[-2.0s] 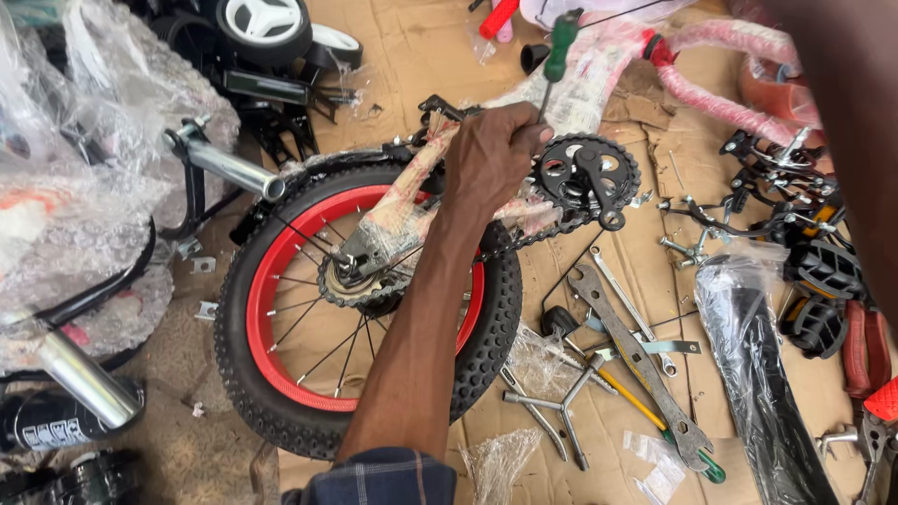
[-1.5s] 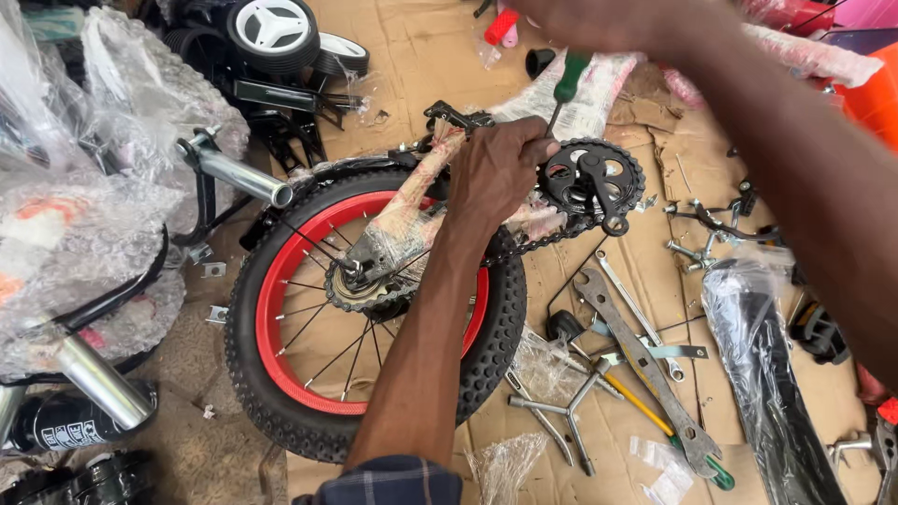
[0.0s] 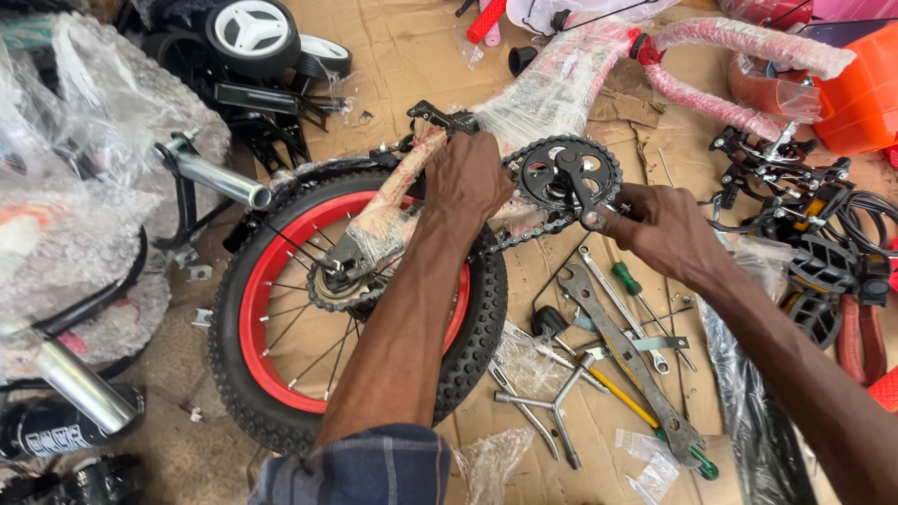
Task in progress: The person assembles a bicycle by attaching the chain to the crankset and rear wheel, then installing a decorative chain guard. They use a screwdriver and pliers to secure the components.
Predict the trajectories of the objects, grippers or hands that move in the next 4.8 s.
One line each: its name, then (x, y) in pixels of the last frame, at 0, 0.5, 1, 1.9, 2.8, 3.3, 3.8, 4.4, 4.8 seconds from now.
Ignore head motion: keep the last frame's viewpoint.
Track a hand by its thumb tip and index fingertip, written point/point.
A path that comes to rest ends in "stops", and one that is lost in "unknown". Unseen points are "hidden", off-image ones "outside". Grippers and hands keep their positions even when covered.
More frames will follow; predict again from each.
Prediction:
child's bicycle with red rear wheel: (414, 224) (416, 223) (414, 222) (418, 220) (426, 212) stops
left hand: (495, 168)/(481, 166) (503, 165)/(483, 155) (502, 166)/(502, 151) (504, 176)/(505, 165) (542, 110)/(518, 135) (541, 115)/(521, 129) (557, 128)/(519, 155) (525, 121)/(508, 139) (521, 127)/(508, 150)
right hand: (592, 214)/(613, 222) (605, 225)/(599, 245) (643, 192)/(594, 235) (627, 179)/(599, 228) (604, 190)/(586, 203) (594, 206)/(596, 186) (575, 220)/(576, 209) (579, 222)/(583, 200) (583, 217)/(599, 146)

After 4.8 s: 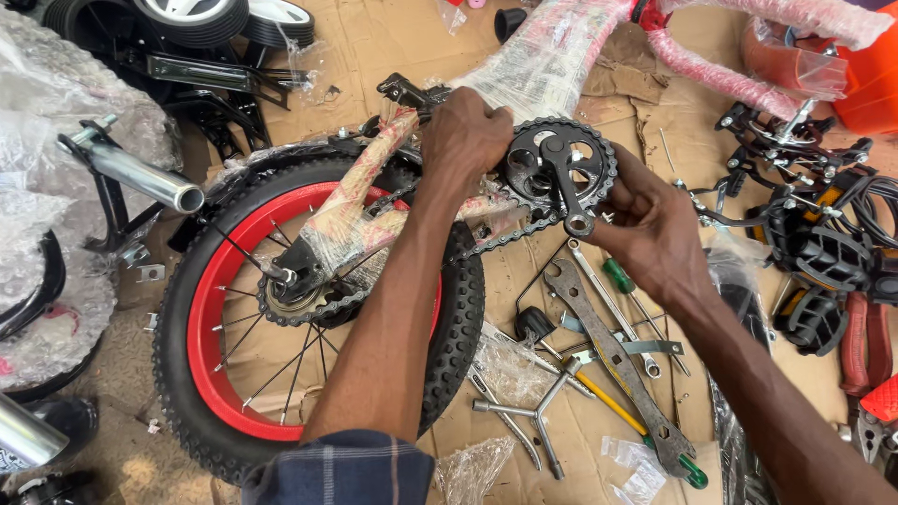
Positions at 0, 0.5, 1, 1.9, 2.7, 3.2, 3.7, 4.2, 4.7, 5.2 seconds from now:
left hand: (505, 116)/(490, 144) (518, 103)/(481, 133) (533, 122)/(506, 144) (496, 129)/(495, 134) (507, 111)/(502, 131) stops
right hand: (573, 229)/(594, 143) (589, 236)/(605, 161) (594, 237)/(605, 161) (624, 228)/(605, 251) (626, 228)/(606, 242) (628, 230)/(603, 243) (627, 228)/(612, 237) (634, 227)/(606, 243) (629, 223)/(605, 239) (642, 222)/(643, 225)

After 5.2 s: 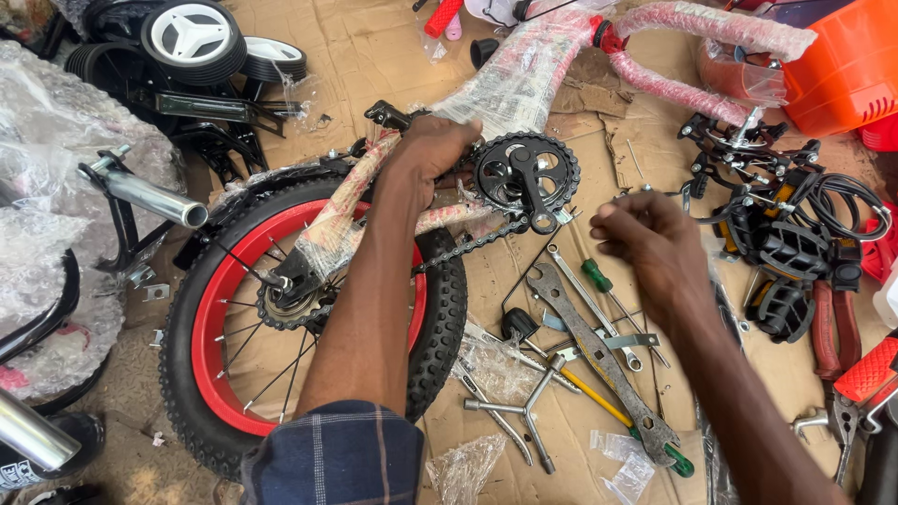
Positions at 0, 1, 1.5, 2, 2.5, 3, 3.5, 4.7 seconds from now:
black mudguard in plastic wrap: (724, 330) (724, 330) (724, 330) (724, 330) (724, 330) (724, 330) (759, 402) (726, 399)
large flat multi-size wrench: (600, 362) (608, 383) (609, 387) (640, 447) (620, 486) stops
silver combination spanner: (593, 307) (608, 335) (595, 344) (590, 397) (583, 484) stops
bent flat metal bracket: (620, 341) (631, 368) (631, 378) (575, 323) (605, 428) stops
left hand: (482, 121)/(474, 145) (479, 129)/(478, 144) (477, 117)/(469, 149) (481, 124)/(478, 146) (485, 120)/(465, 153) (484, 117)/(467, 147) (453, 87)/(446, 126) (566, 255)/(568, 252)
right hand: (601, 213)/(604, 216) (574, 305)/(586, 289) (564, 337)/(578, 318) (559, 412)/(550, 400) (552, 304)/(540, 287) (687, 226)/(687, 224) (512, 337)/(497, 318) (628, 255)/(601, 231)

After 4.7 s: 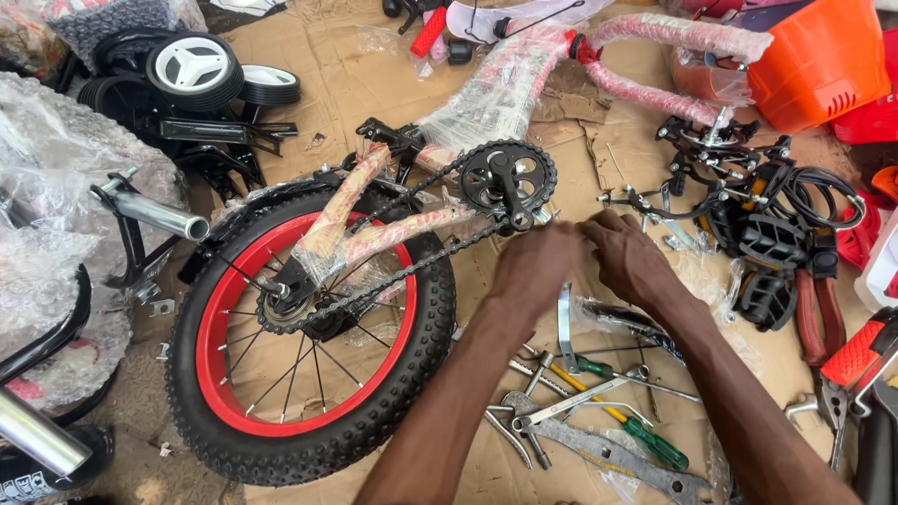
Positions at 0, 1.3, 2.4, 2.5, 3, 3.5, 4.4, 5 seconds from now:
child's bicycle with red rear wheel: (377, 231) (365, 234) (368, 235) (367, 234) (363, 236) (360, 237) stops
silver groove-joint pliers: hidden (469, 359) (671, 252) (658, 264) (590, 334) (573, 314) (556, 309) (554, 305)
left hand: (553, 256)/(555, 253) (423, 128)/(416, 143) (465, 159)/(454, 172) (456, 162)/(451, 172) (445, 174)/(445, 178) stops
right hand: (611, 253)/(585, 231) (463, 364)/(474, 351) (743, 204)/(700, 197) (680, 224)/(646, 206) (592, 312)/(553, 292) (582, 291)/(544, 280) (547, 277)/(510, 287) (537, 291)/(519, 294)

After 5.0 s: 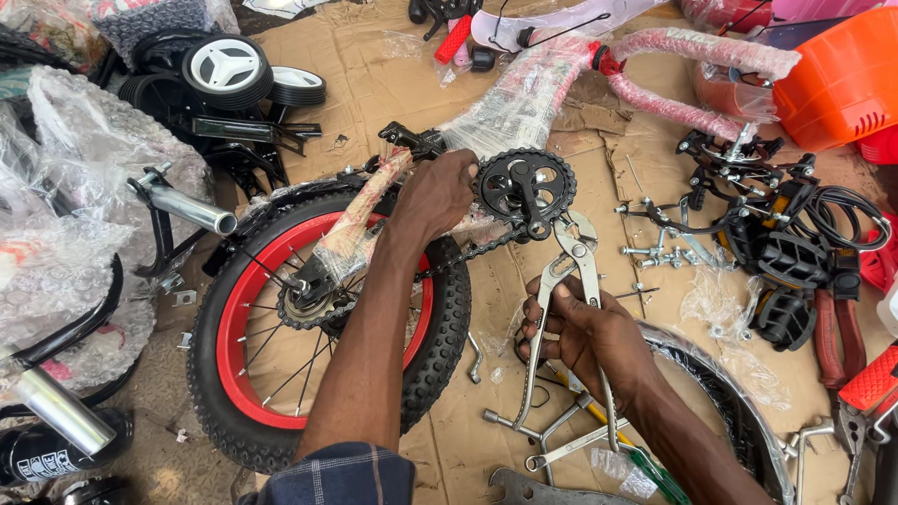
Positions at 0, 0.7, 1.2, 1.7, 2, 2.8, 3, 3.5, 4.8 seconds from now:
silver groove-joint pliers: (572, 306) (524, 367) (513, 358) stops
left hand: (471, 168)/(469, 181) (470, 169)/(467, 177) (463, 171)/(464, 180) (467, 164)/(465, 180) (463, 165)/(473, 175) (482, 169)/(483, 170) (501, 174)/(478, 175) (503, 173)/(477, 172) (499, 169)/(485, 157)
right hand: (558, 289)/(540, 291) (551, 306)/(552, 308) (561, 196)/(567, 229) (598, 152)/(591, 208) (494, 144)/(492, 142) (481, 144)/(486, 156) (486, 149)/(484, 154) (480, 146)/(495, 157) unknown

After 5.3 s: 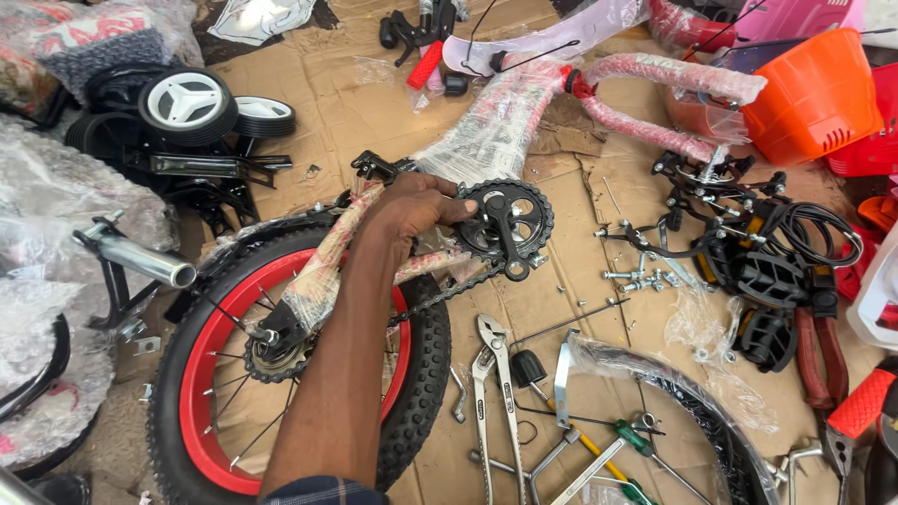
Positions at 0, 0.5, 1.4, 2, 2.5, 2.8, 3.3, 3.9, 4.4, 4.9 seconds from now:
white chain guard with cartoon print: hidden hidden (487, 373) (387, 344) (398, 305) (403, 325) (400, 283) (407, 299) (396, 310) (382, 295)
left hand: (473, 206)/(459, 195) (469, 209)/(460, 192) (491, 289)/(478, 299) (446, 260)/(428, 256) (444, 202)/(405, 206) (144, 187)/(166, 225) (175, 309)/(214, 303) (198, 293)/(215, 285) (204, 280)/(202, 293) (226, 306)/(212, 309)

